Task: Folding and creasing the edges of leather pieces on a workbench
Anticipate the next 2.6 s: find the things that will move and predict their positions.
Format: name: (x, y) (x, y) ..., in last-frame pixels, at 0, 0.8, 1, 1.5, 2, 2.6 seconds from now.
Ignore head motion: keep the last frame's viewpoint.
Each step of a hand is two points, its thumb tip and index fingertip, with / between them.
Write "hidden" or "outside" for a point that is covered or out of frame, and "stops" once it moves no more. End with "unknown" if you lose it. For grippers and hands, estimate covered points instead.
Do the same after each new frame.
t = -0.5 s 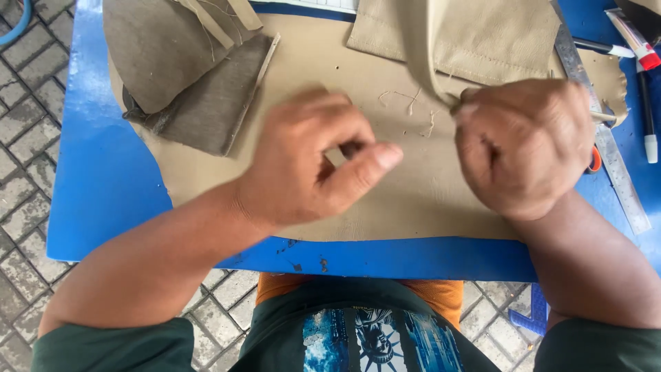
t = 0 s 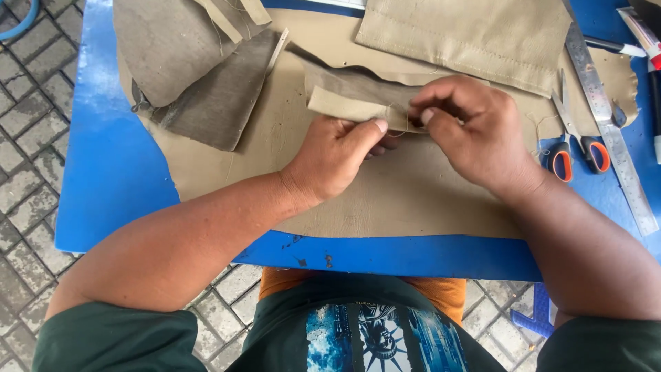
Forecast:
beige leather piece with grey backing and folded edge: (382, 98) (385, 110) (390, 114) (381, 105) stops
left hand: (382, 123)/(398, 137) (398, 158)/(377, 168) (400, 165)/(387, 167) (379, 128)/(385, 159) (388, 146)/(367, 163) (381, 134)/(363, 158)
right hand: (427, 110)/(414, 101) (413, 140)/(413, 142) (412, 144)/(415, 150) (446, 117)/(440, 119) (417, 128)/(416, 141) (434, 126)/(432, 112)

